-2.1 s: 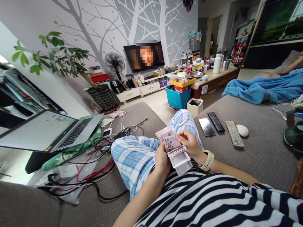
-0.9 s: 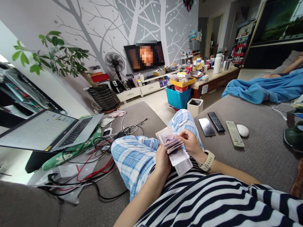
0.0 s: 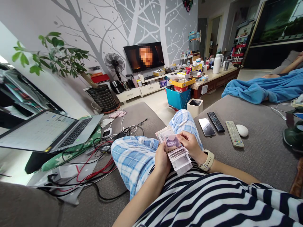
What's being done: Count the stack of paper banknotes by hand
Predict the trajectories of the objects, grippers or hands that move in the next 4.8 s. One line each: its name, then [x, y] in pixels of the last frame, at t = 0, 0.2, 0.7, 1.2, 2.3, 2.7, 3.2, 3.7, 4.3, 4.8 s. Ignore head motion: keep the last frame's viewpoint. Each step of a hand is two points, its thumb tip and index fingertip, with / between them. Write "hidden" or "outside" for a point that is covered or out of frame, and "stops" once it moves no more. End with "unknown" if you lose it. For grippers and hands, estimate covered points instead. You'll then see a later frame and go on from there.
right hand: [177, 135]/[178, 141] [177, 136]/[178, 141] [177, 136]/[178, 142] [177, 136]/[178, 142] [177, 135]/[181, 141] [178, 135]/[179, 141] [177, 135]/[178, 140] [178, 136]/[178, 140] [180, 124]/[183, 127] unknown

